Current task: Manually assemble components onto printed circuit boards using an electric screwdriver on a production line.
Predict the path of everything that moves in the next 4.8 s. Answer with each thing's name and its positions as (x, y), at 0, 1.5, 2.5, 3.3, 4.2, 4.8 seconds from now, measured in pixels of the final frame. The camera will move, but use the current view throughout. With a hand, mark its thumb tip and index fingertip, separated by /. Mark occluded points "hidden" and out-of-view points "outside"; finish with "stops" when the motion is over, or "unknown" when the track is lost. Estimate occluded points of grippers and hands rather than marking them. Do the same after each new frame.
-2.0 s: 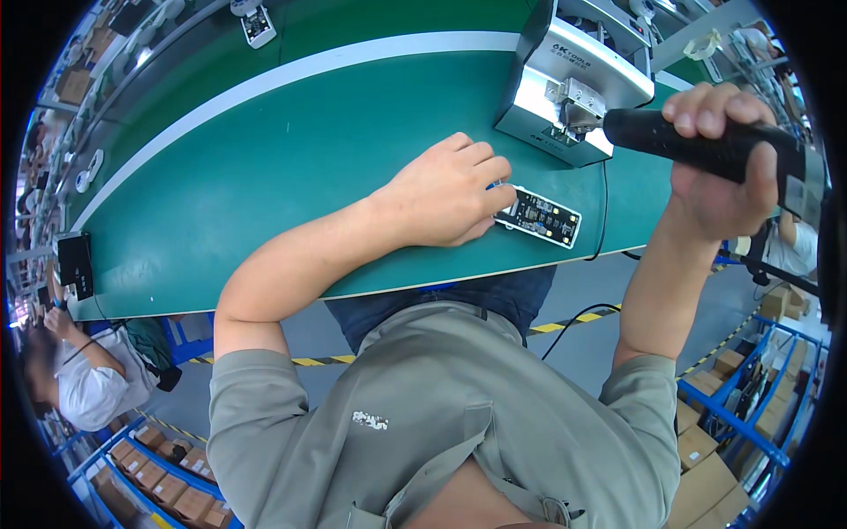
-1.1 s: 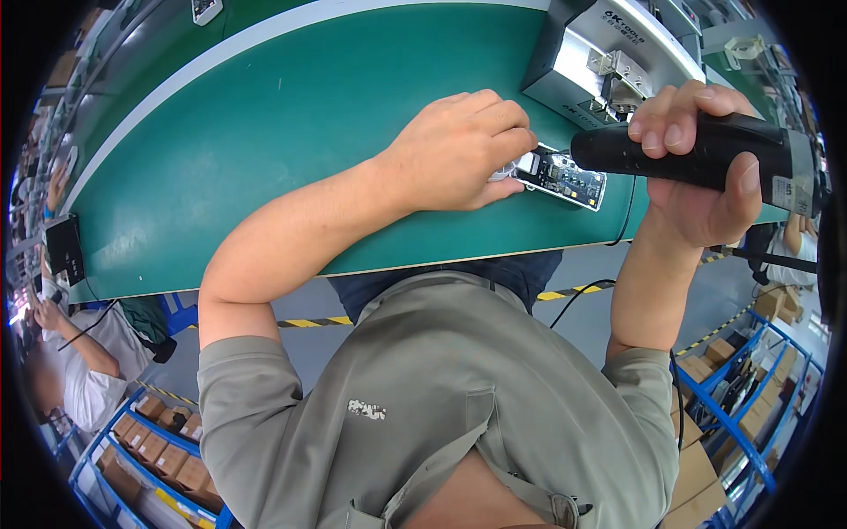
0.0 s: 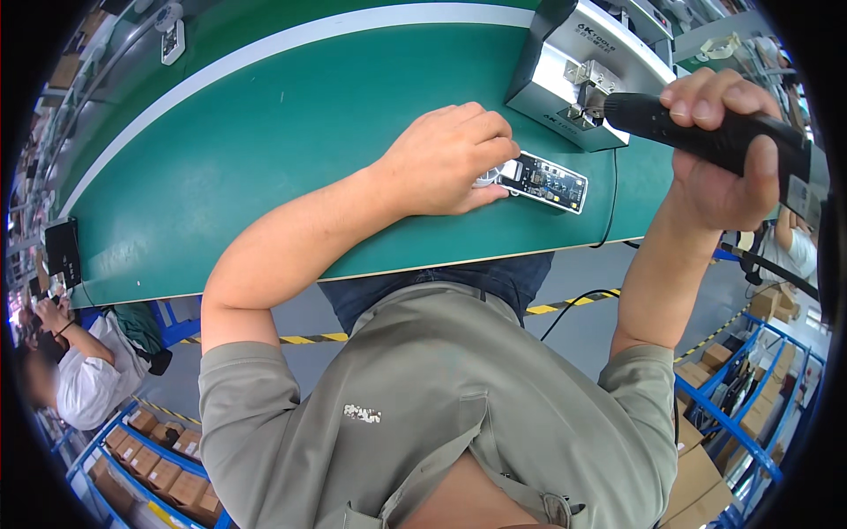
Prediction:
black electric screwdriver: (708, 136) (698, 177) (675, 184) (642, 176) (711, 153) (698, 217)
right hand: (769, 168)/(733, 87) (756, 193)/(726, 143) (750, 217)/(705, 132) (703, 228)/(646, 136) (786, 184)/(747, 106) (753, 240)/(723, 172)

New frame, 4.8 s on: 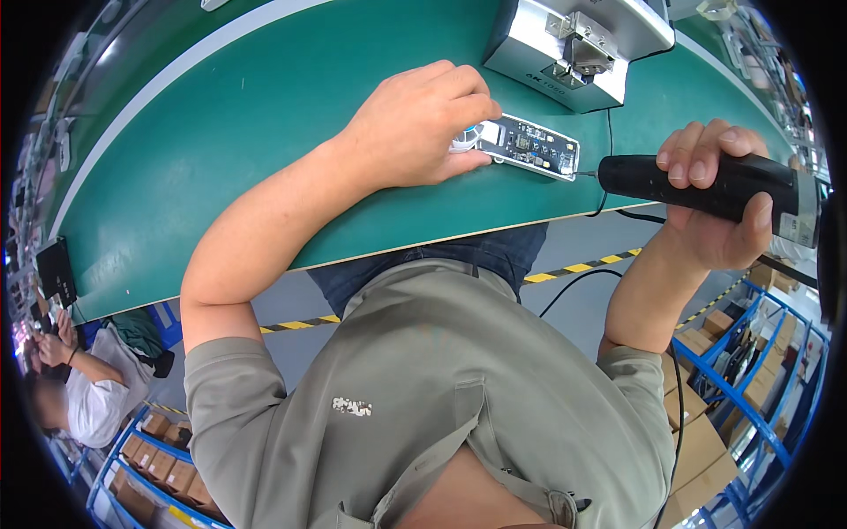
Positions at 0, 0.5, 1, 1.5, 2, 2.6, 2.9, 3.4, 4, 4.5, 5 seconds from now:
black electric screwdriver: (701, 185) (696, 184) (707, 197) (688, 144) (680, 132) (675, 127) (674, 125) (678, 104) (685, 120) (693, 126) (684, 115)
white handheld device with exposed circuit board: (503, 139) (501, 139) (498, 138) (447, 138) outside (108, 99) stops
white handheld device with exposed circuit board: hidden hidden hidden outside outside outside outside (326, 234) (392, 246) (395, 231) (389, 237)
right hand: (763, 214)/(729, 134) (757, 221)/(724, 141) (766, 245)/(745, 161) (706, 134)/(696, 103) (696, 121)/(682, 99) (690, 122)/(673, 97) (686, 115)/(672, 90) (691, 84)/(680, 64) (681, 89)/(678, 65) (699, 101)/(682, 76) (692, 113)/(667, 71)

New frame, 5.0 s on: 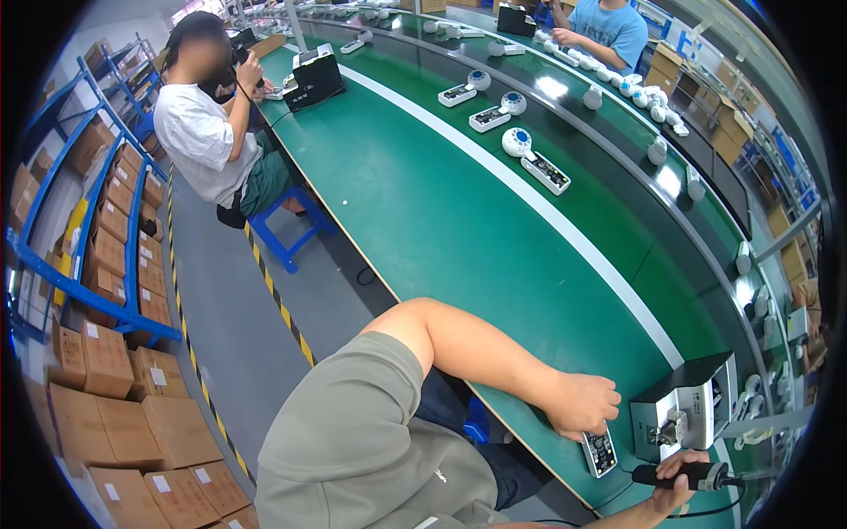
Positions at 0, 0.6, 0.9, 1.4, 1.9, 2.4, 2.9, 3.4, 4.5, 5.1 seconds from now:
black electric screwdriver: (679, 476) (680, 488) (695, 501) (707, 479) (694, 464) (675, 448) (677, 457) (700, 437) (684, 449) (705, 439)
white handheld device with exposed circuit board: (593, 434) (600, 430) (602, 433) (609, 435) (605, 433) (604, 430) (612, 432) (615, 418) hidden (616, 416)
left hand: (578, 435)/(589, 426) (578, 434)/(589, 425) (577, 433)/(588, 425) (576, 428)/(594, 424) (579, 426)/(597, 422) (583, 426)/(599, 421) (592, 427)/(608, 422) (595, 415)/(607, 408) unknown
right hand: (683, 475)/(690, 455) (693, 484)/(699, 468) (710, 507)/(720, 482) (720, 486)/(731, 463) (706, 470)/(714, 442) (682, 455)/(686, 427) (692, 467)/(696, 441) (720, 441)/(722, 416) (698, 456)/(701, 431) (727, 454)/(732, 426)

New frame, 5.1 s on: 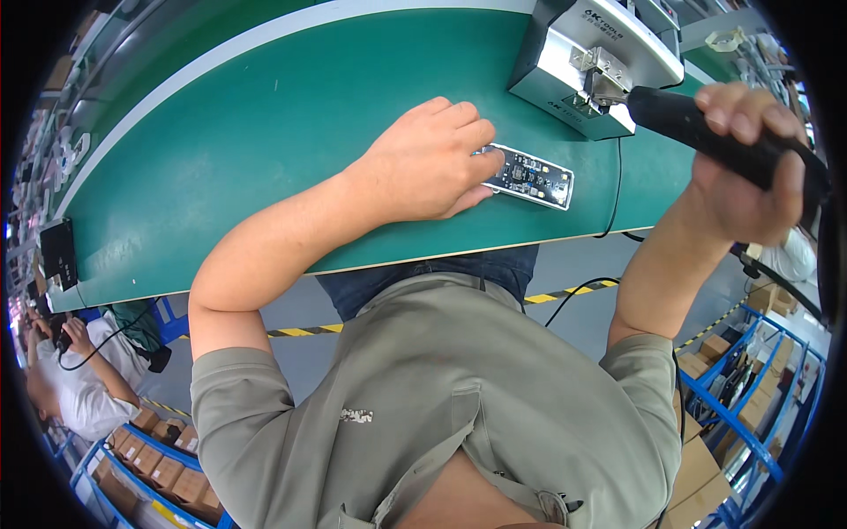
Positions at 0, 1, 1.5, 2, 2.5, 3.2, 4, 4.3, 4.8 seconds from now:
black electric screwdriver: (721, 140) (715, 122) (676, 160) (643, 174) (636, 177) (730, 137) (692, 243) stops
white handheld device with exposed circuit board: (503, 169) (504, 166) (493, 167) (489, 171) (492, 170) (494, 188) (498, 198) (500, 202) (488, 200)
left hand: (475, 180)/(491, 158) (490, 178)/(489, 158) (482, 177)/(495, 154) (484, 179)/(496, 156) (493, 179)/(493, 158) (483, 185)/(489, 163) unknown
right hand: (791, 176)/(772, 103) (771, 137)/(746, 90) (752, 173)/(711, 104) (707, 197)/(666, 115) (676, 219)/(627, 129) (782, 137)/(757, 93) (743, 268)/(725, 190) (737, 277)/(720, 202) (736, 276)/(720, 205)

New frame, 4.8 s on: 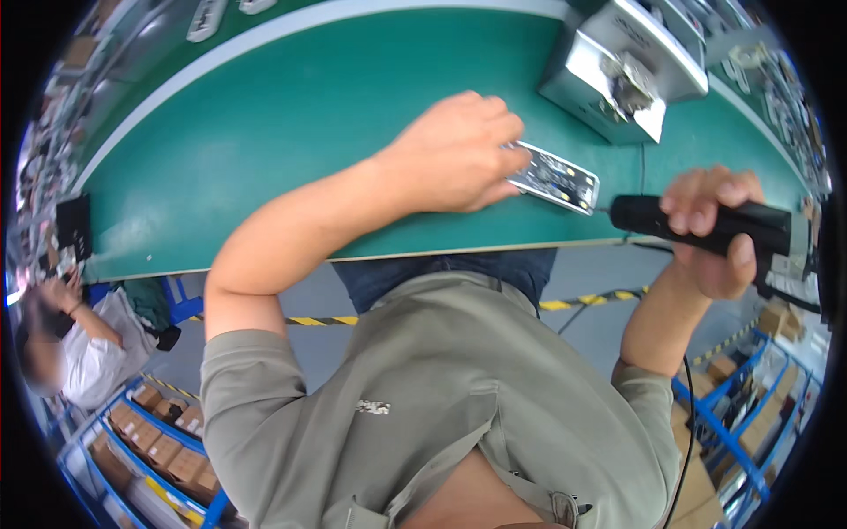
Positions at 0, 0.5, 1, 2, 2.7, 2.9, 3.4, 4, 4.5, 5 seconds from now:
black electric screwdriver: (705, 225) (731, 187) (798, 193) stops
white handheld device with exposed circuit board: (527, 168) (548, 191) (536, 179) outside (193, 5) stops
left hand: (503, 179)/(516, 157) (501, 190)/(514, 161) (486, 188)/(514, 139) outside (654, 304)/(668, 309) (666, 323)/(679, 330) (650, 324)/(662, 327) (652, 345)/(661, 344) (649, 340)/(655, 338) (651, 340)/(656, 335)
right hand: (743, 257)/(726, 190) (743, 186)/(716, 123) (700, 80)/(720, 82) (699, 90)/(718, 99) (701, 87)/(717, 95) (704, 89)/(719, 98) (713, 91)/(726, 101) unknown

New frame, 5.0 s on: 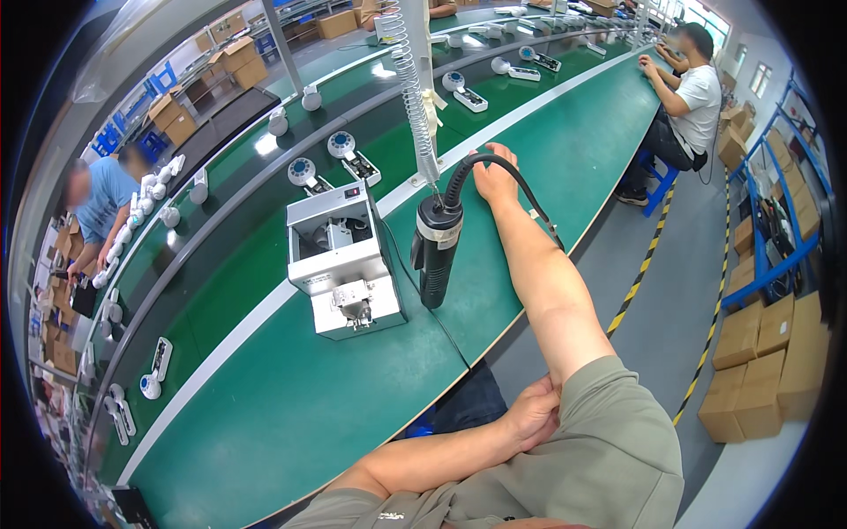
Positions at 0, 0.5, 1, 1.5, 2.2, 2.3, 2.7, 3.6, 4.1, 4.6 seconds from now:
black electric screwdriver: (437, 249) (437, 249) (437, 249) (437, 249) (437, 249) (437, 249) (437, 249) (393, 277) (351, 285) (344, 307)
white handheld device with exposed circuit board: (352, 157) (352, 157) (352, 157) (352, 157) (352, 157) (352, 157) (268, 296) (382, 347) (387, 345) (393, 344)
left hand: (569, 389)/(581, 375) (580, 392)/(590, 375) (583, 379)/(590, 369) (572, 379)/(579, 370) (283, 227)/(286, 215) (291, 223)/(295, 212) (281, 293)/(278, 287) (383, 360)/(376, 344) stops

